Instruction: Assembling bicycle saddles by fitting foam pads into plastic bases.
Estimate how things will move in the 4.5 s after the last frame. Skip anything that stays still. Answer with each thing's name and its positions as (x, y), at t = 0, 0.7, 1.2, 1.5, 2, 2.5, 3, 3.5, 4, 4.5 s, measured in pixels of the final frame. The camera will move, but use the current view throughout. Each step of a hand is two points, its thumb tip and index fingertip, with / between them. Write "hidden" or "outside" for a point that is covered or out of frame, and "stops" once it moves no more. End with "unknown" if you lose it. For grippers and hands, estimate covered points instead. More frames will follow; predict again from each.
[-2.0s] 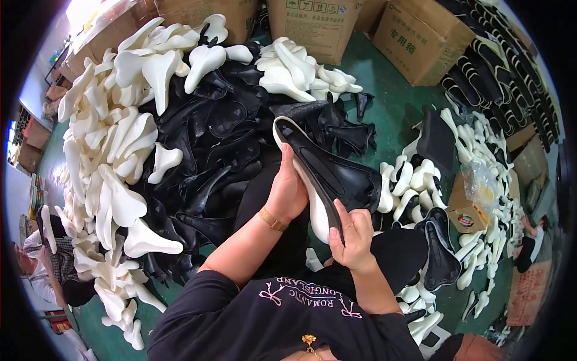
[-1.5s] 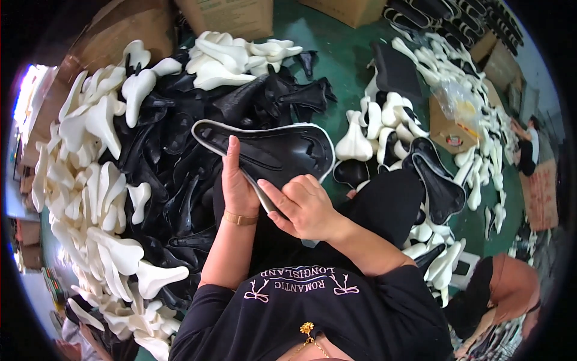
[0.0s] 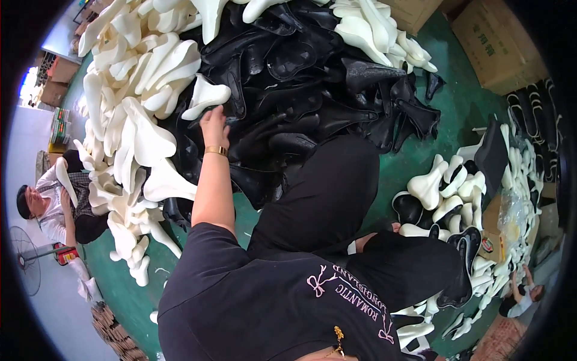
white foam saddle pad: (206, 96) (280, 85) (378, 109) (438, 258) (405, 180) (393, 202) (399, 220) (409, 208) stops
black plastic saddle base: hidden (338, 112) (483, 175) (460, 166) (460, 191) (412, 184) (405, 183) (395, 186) stops
left hand: (221, 106)/(214, 108) (284, 163)/(288, 137) (304, 190)/(319, 136) (377, 207)/(392, 176) (353, 122)/(378, 122) (361, 131)/(391, 133) (354, 133)/(389, 142) (362, 140)/(392, 154) (377, 159)/(382, 152) (385, 157)/(392, 145)
right hand: outside (430, 175)/(439, 139) (479, 202)/(485, 192) (458, 207)/(446, 194) (447, 221)/(457, 200) (395, 233)/(410, 210) (390, 235)/(402, 210) (361, 230)/(380, 205) (353, 237)/(374, 203) (350, 238)/(373, 206)

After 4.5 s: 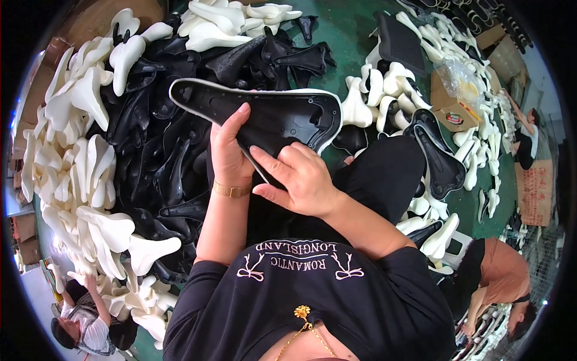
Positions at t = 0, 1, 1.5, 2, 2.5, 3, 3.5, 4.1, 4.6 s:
white foam saddle pad: (263, 125) (377, 123) hidden hidden hidden hidden hidden hidden hidden
black plastic saddle base: (269, 119) (382, 109) hidden hidden hidden hidden hidden hidden hidden
white foam saddle pad: (150, 252) (150, 252) (150, 252) (150, 252) (150, 252) (153, 251) (167, 166) (217, 171) (207, 173)
black plastic saddle base: hidden hidden (205, 206) (201, 204) (159, 148) (356, 16) (344, 72) (261, 140) (247, 148)
left hand: (247, 107)/(250, 94) (241, 116)/(235, 101) (166, 234)/(164, 227) (175, 207)/(164, 202) (108, 185)/(107, 173) (172, 238)/(164, 223) (117, 178)/(135, 152) (175, 126)/(210, 106) (206, 129)/(200, 113)
right hand: (260, 190)/(258, 151) (426, 148)/(419, 131) (507, 143)/(508, 130) (400, 89)/(394, 75) (172, 125)/(155, 111) (357, 30)/(341, 24) (343, 71)/(332, 71) (289, 124)/(285, 113) (266, 123)/(257, 114)

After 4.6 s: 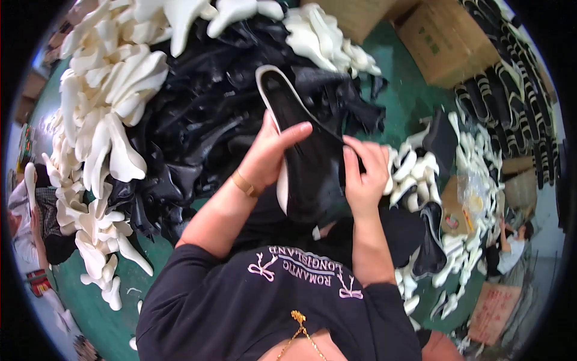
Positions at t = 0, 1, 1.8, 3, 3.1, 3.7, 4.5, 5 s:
white foam saddle pad: (293, 158) (294, 150) (333, 103) (316, 100) (318, 99) (334, 105) (388, 133) (459, 301)
black plastic saddle base: (308, 158) (295, 151) (374, 115) (360, 115) (363, 115) (371, 126) (406, 156) (457, 309)
white foam saddle pad: hidden hidden hidden hidden hidden hidden (198, 117) (214, 136)
white foam saddle pad: hidden hidden hidden hidden hidden hidden (196, 144) (199, 128)
white foam saddle pad: hidden hidden hidden (229, 189) (238, 176) stops
white foam saddle pad: hidden hidden hidden (253, 149) (233, 169) (210, 196) stops
white foam saddle pad: hidden hidden hidden (161, 123) (174, 129) (178, 143) stops
white foam saddle pad: hidden hidden hidden (123, 115) (165, 108) stops
white foam saddle pad: hidden hidden (145, 73) (145, 65) (145, 68) (159, 70) stops
left hand: (307, 124)/(300, 107) (284, 121)/(287, 112) (131, 79)/(121, 69) (189, 117)/(179, 95) (157, 86)/(136, 71) (109, 79)/(86, 98) (184, 136)/(178, 124) (188, 135)/(191, 133)
right hand: (348, 150)/(349, 140) (327, 166)/(350, 135) (373, 128)/(370, 124) (361, 119)/(359, 117) (363, 120)/(363, 117) (374, 130)/(374, 129) (412, 169)/(416, 162) (452, 317)/(453, 321)

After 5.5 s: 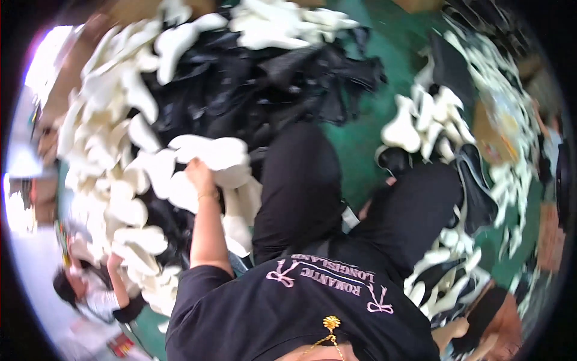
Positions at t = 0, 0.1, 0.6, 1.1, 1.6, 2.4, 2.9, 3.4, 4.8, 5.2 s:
white foam saddle pad: (215, 152) (207, 157) (197, 164) (177, 242) (184, 244) (230, 170) (255, 174) (251, 185) (267, 173) (271, 146)
black plastic saddle base: hidden hidden hidden hidden hidden (300, 91) (281, 162) (267, 169) (270, 172) (274, 145)
white foam saddle pad: (225, 171) (220, 177) (191, 178) (219, 178) (207, 205) stops
left hand: (189, 180)/(189, 179) (188, 166)/(189, 169) (190, 163)/(160, 167) (147, 239)/(154, 229) (159, 244)/(165, 229) (178, 155)/(207, 139) (221, 136)/(250, 124) (219, 139)/(254, 127) (225, 148)/(244, 142) (274, 173)/(264, 144)
right hand: (483, 326)/(485, 325) (485, 277)/(488, 275) (247, 138)/(237, 96) (205, 139)/(202, 134) (209, 155)/(209, 142) (318, 84)/(309, 78) (309, 141)/(303, 128) (297, 142)/(289, 135) (294, 185)/(300, 129) (303, 160)/(314, 114)

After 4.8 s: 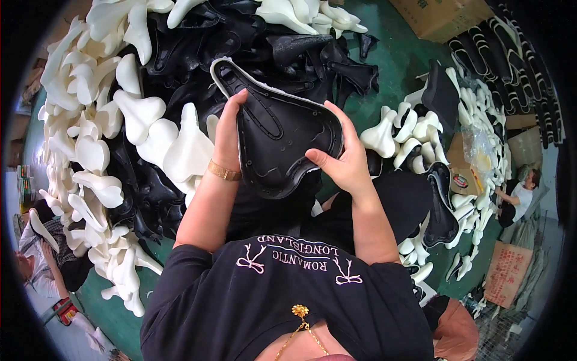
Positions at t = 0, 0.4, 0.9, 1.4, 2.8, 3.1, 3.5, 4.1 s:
white foam saddle pad: (278, 134) (293, 109) (318, 118) (447, 220) hidden hidden hidden hidden
black plastic saddle base: (281, 134) (297, 109) (325, 117) (451, 219) hidden hidden hidden hidden
white foam saddle pad: (189, 149) (189, 149) (189, 149) (189, 149) (180, 123) (200, 113) (278, 131) (267, 151)
black plastic saddle base: hidden hidden hidden hidden (296, 92) (377, 73) (321, 136) (297, 140)
left hand: (243, 93)/(264, 95) (285, 136)/(283, 104) (296, 115)/(281, 87) (335, 142)/(339, 117) (154, 118)/(155, 112) (166, 87)/(199, 82) (258, 82)/(289, 88) (255, 91)/(290, 90)
right hand: (305, 155)/(329, 104) (320, 134)/(347, 97) (339, 156)/(347, 126) (470, 248)/(484, 230) (307, 102)/(308, 100) (386, 89)/(390, 76) (362, 139)/(366, 124) (338, 136)/(339, 124)

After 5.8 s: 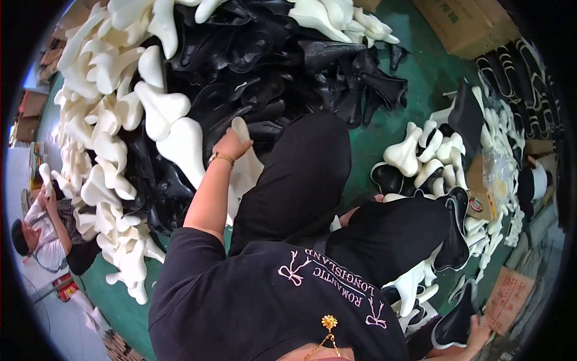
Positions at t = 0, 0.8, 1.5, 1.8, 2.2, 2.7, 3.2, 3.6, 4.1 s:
white foam saddle pad: (244, 164) (236, 124) (235, 132) (315, 130) (330, 155) (327, 159) (330, 134) (331, 150) (330, 150)
black plastic saddle base: hidden hidden (354, 118) (401, 111) (359, 130) (351, 136) (336, 133) (334, 147) (334, 149)
left hand: (251, 144)/(231, 133) (201, 115)/(213, 113) (190, 94)/(220, 84) (251, 77)/(297, 74) (280, 85)/(320, 78) (288, 93)/(332, 91) (312, 116)/(314, 102) (312, 112)/(321, 99) (312, 116)/(327, 119)
right hand: (478, 316)/(487, 312) (338, 130)/(336, 119) (374, 123)/(369, 120) (416, 151)/(413, 122) (361, 196)/(366, 162) (337, 190)/(341, 161) (310, 197)/(321, 162) (373, 171)/(420, 129) (365, 170)/(395, 130)

